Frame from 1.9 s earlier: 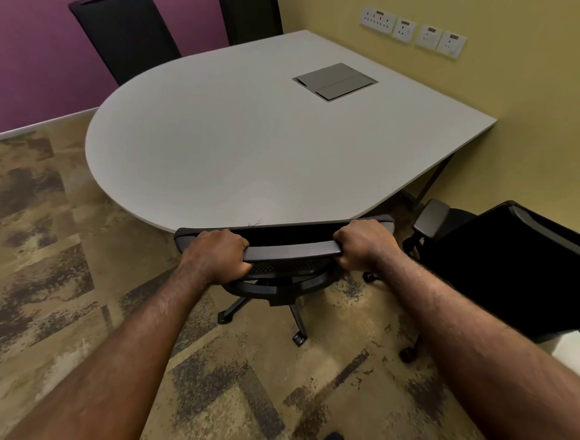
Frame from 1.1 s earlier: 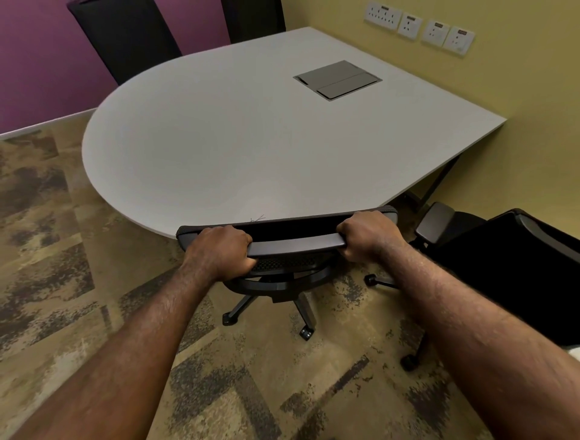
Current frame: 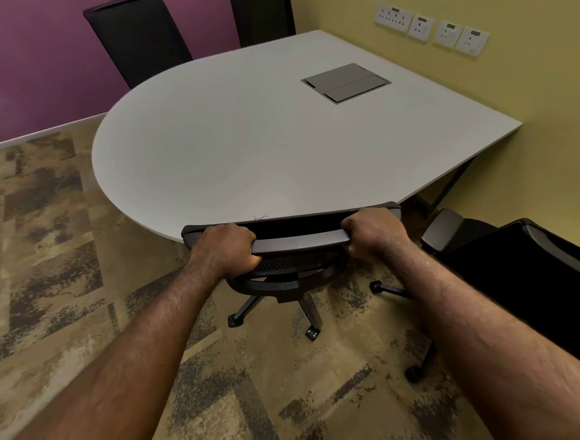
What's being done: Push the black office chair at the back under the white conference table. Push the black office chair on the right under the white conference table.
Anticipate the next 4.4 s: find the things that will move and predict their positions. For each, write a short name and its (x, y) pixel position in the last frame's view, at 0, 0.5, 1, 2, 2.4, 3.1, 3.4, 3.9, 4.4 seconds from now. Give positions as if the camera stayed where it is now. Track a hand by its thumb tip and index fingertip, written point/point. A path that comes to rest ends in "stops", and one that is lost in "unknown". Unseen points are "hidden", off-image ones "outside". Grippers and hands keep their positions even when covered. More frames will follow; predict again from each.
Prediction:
black office chair: (292, 257) (321, 248) stops
black office chair: (507, 281) (507, 281) (507, 281) (507, 281) (526, 305) (510, 304) (506, 295) (490, 266) (476, 240)
left hand: (258, 253)/(250, 252) (303, 251)/(280, 225) (377, 222)/(358, 165) outside outside outside/(565, 284) outside/(569, 276) (562, 244)/(554, 243) (557, 212)/(550, 212)
right hand: (351, 241)/(352, 240) (351, 246)/(366, 198) (424, 227)/(460, 161) outside outside outside outside outside outside

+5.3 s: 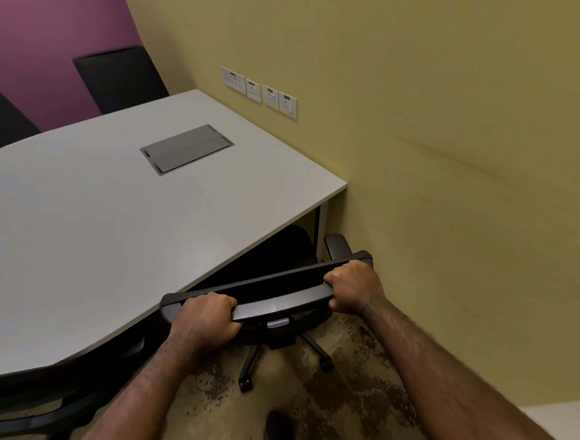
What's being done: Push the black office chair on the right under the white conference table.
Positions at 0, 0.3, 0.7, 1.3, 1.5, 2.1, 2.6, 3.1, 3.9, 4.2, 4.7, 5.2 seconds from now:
black office chair: (276, 303) (275, 281) (278, 267) (294, 258) (296, 254) (298, 243) (295, 238) (294, 236) (291, 227) (291, 225) (293, 224) (296, 221)
left hand: (238, 317)/(230, 321) (240, 297)/(231, 303) (250, 282)/(243, 286) (272, 275)/(265, 279) (274, 271)/(267, 275) (278, 254)/(273, 258) (274, 249)/(268, 253) (274, 246)/(268, 248) (271, 235)/(266, 238) (272, 233)/(268, 236) (272, 233)/(267, 236) (286, 227)/(272, 233)
right hand: (334, 296)/(336, 290) (329, 277)/(331, 269) (329, 257)/(331, 250) (339, 243)/(339, 235) (339, 238)/(339, 230) (339, 221)/(340, 213) (335, 217)/(336, 210) (332, 214)/(333, 207) (328, 206)/(328, 199) (328, 203)/(328, 197) (329, 203)/(329, 195) (318, 207)/(324, 190)

